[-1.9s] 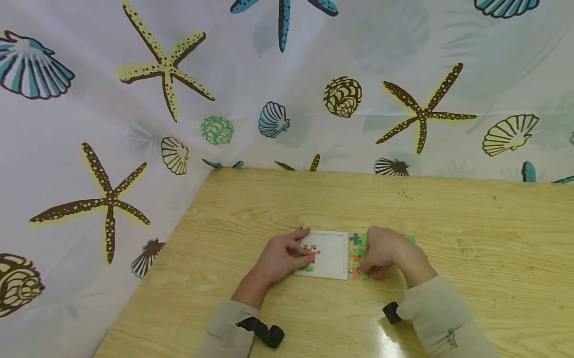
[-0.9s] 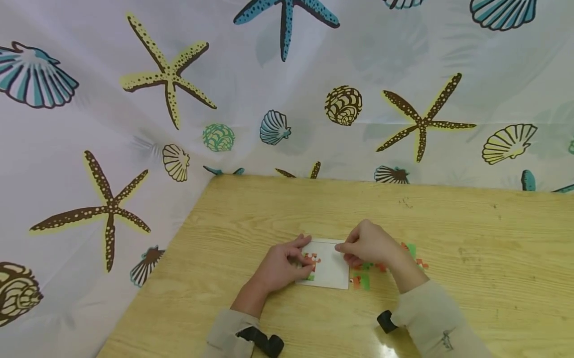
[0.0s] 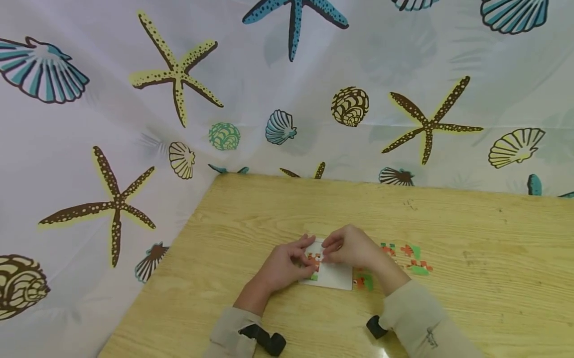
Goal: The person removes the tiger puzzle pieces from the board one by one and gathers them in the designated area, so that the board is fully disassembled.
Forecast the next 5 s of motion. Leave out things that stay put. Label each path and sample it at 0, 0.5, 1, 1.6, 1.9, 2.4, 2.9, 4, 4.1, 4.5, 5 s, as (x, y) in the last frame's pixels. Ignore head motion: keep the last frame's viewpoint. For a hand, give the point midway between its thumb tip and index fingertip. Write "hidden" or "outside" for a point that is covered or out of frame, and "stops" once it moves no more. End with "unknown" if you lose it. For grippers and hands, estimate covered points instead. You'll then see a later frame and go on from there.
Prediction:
orange tiger puzzle piece: (314, 258) (314, 258) (312, 259) (313, 258) (312, 258) (313, 258) (313, 258) (319, 256) (320, 256) (325, 256) (328, 258)

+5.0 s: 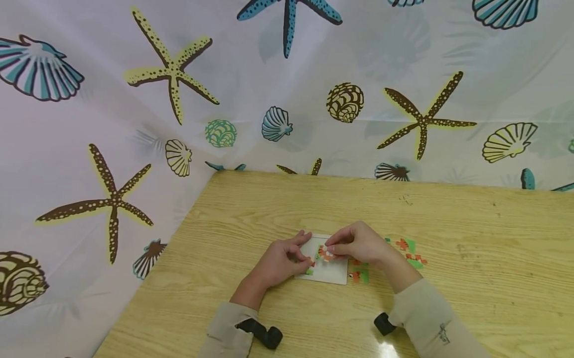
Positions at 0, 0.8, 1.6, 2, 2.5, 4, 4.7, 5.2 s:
orange tiger puzzle piece: (325, 254) (337, 257) (355, 257) (363, 261) (371, 265) (387, 276) stops
right hand: (309, 240) (320, 243) (335, 245) (342, 249) (348, 252) (363, 260) stops

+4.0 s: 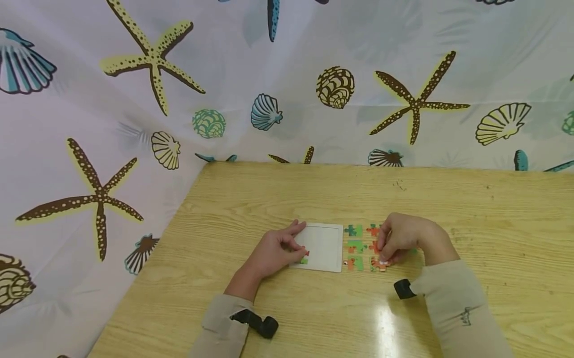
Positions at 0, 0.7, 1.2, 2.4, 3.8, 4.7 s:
left hand: (289, 245) (289, 246) (289, 246) (287, 236) stops
right hand: (356, 248) (357, 252) (354, 249) (342, 247) (319, 241) (299, 245)

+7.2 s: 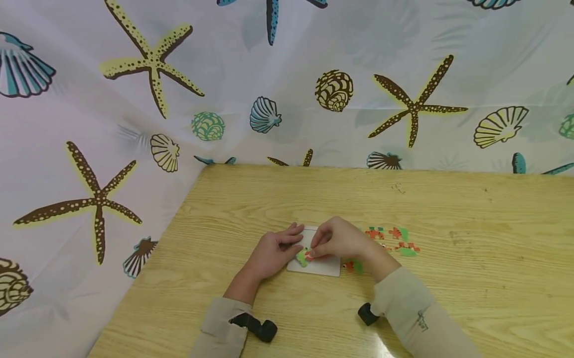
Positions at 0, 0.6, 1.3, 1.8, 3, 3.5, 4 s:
green and orange puzzle piece: (304, 258) (306, 254) (315, 252) (324, 250) (348, 256) (352, 259) (362, 258)
right hand: (295, 244) (296, 242) (304, 241) (311, 241) (334, 248) (339, 251) (348, 250)

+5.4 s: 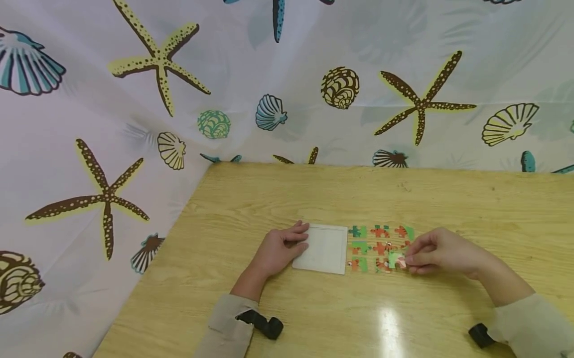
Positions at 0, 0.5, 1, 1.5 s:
green and orange puzzle piece: (397, 261) (403, 263) (407, 265) (410, 267)
right hand: (379, 252) (385, 254) (388, 256) (392, 260)

